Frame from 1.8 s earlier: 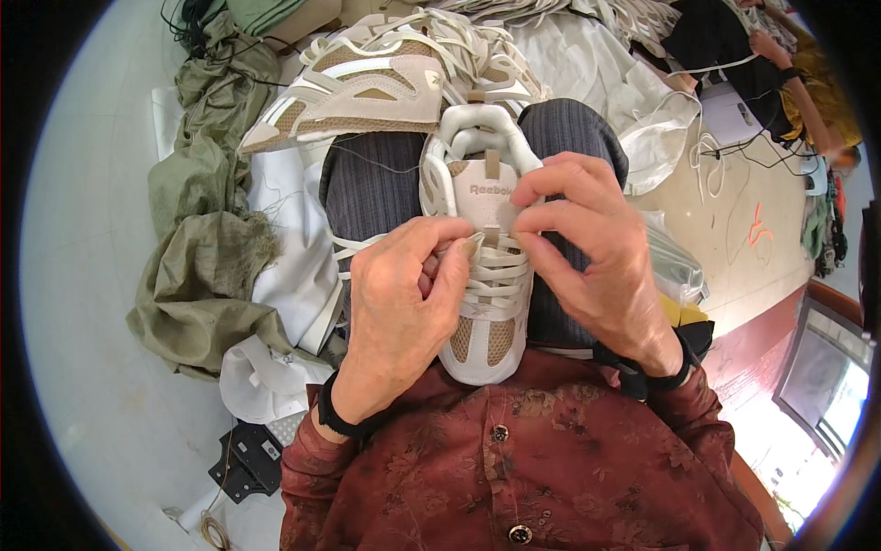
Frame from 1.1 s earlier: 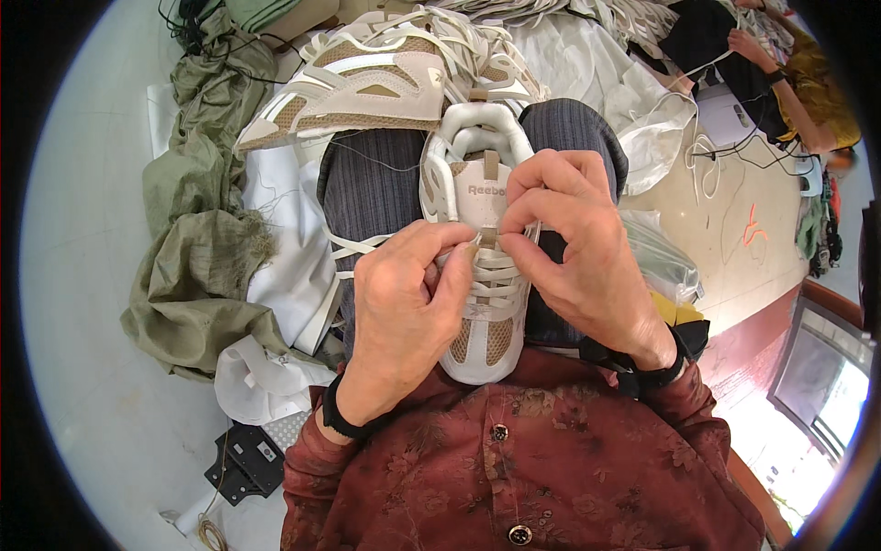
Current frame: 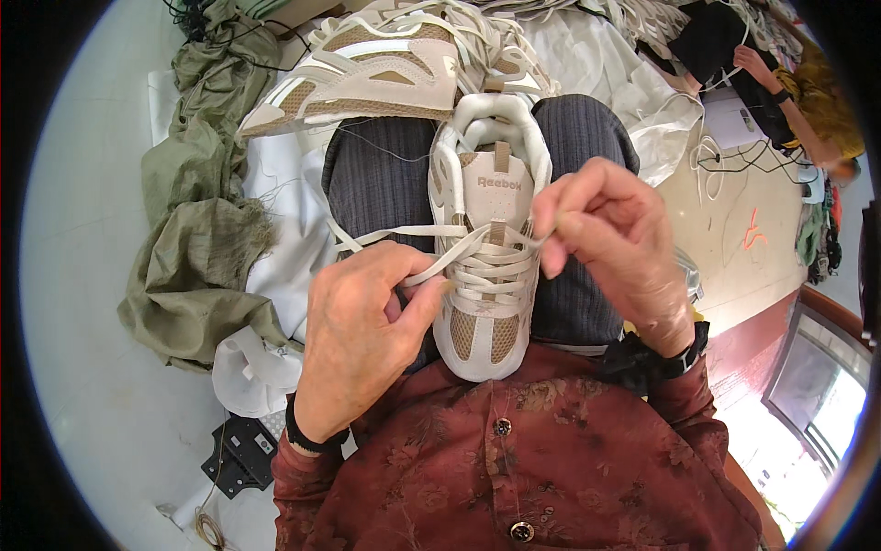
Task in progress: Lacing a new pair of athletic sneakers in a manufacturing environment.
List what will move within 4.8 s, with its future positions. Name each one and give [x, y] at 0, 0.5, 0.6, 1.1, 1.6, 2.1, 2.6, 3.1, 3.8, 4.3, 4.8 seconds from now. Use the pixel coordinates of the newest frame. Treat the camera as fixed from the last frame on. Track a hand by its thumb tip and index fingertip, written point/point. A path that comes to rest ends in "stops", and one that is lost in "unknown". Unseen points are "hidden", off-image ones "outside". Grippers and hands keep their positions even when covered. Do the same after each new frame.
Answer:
beige and white Reebok sneaker: [489, 240] [501, 240] [508, 240] [494, 248] [497, 242] [498, 240] [495, 243] [494, 242] [496, 240] [491, 237] [488, 239]
left hand: [433, 284]/[434, 264] [467, 375]/[466, 363] [479, 410]/[479, 398] [444, 280]/[447, 250] [451, 253]/[447, 241] [346, 200]/[351, 180] [90, 220]/[96, 198] [325, 210]/[331, 168] [443, 225]/[434, 245] [413, 220]/[410, 249] [368, 212]/[363, 244]
right hand: [564, 217]/[569, 217] [741, 186]/[734, 174] [703, 186]/[697, 175] [557, 241]/[560, 229] [561, 251]/[565, 251] [681, 188]/[672, 180] [741, 202]/[742, 201] [647, 207]/[640, 194] [613, 206]/[613, 212] [617, 244]/[622, 250] [624, 234]/[622, 238]

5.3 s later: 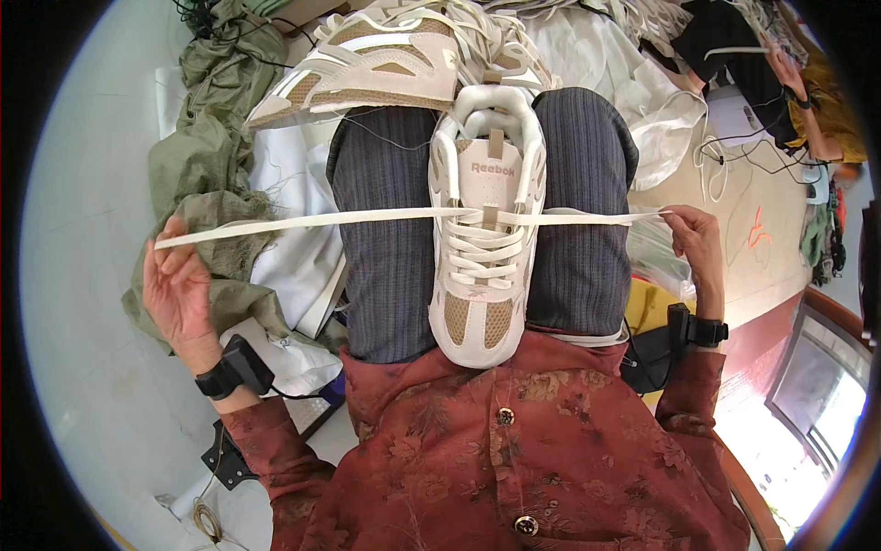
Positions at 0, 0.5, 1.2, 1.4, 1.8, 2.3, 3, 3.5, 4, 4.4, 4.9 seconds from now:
left hand: [150, 245]/[160, 253] [124, 320]/[131, 310] [135, 310]/[134, 302] [211, 219]/[213, 230] [352, 189]/[345, 204] [408, 196]/[412, 203] [422, 218]/[426, 226] [430, 220]/[425, 234] [422, 219]/[419, 230] [430, 228]/[426, 202] [438, 228]/[429, 222]
right hand: [666, 217]/[662, 217] [707, 217]/[701, 204] [711, 227]/[708, 224] [651, 189]/[647, 180] [548, 258]/[541, 251] [545, 228]/[535, 216] [537, 190]/[534, 174] [475, 202]/[472, 189] [472, 206]/[476, 197] [507, 146]/[513, 149] [585, 87]/[567, 104]

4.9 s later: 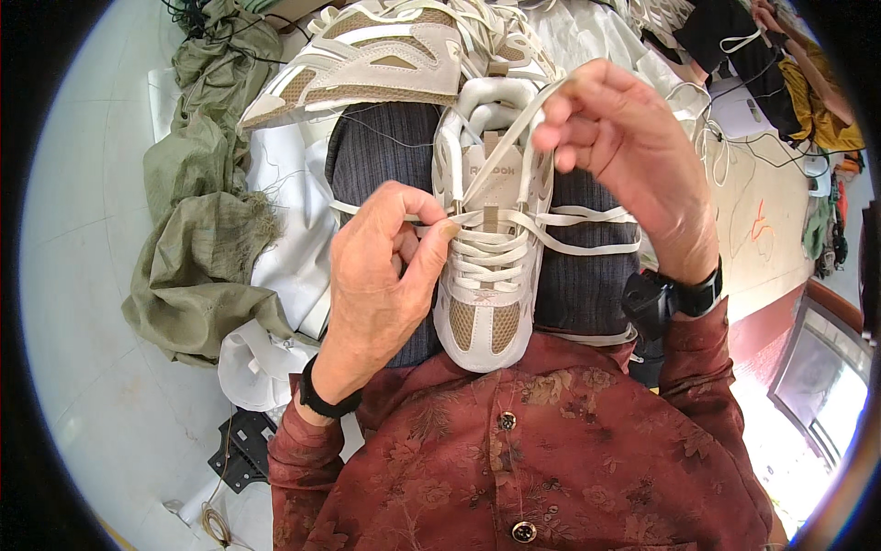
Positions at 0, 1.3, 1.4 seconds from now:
flat white shoelace: [490, 233] [514, 224] [516, 225]
left hand: [443, 230]/[433, 224] [488, 208]/[509, 189] [490, 206]/[511, 187]
right hand: [595, 82]/[576, 100] [629, 141]/[622, 142] [607, 164]/[604, 163]

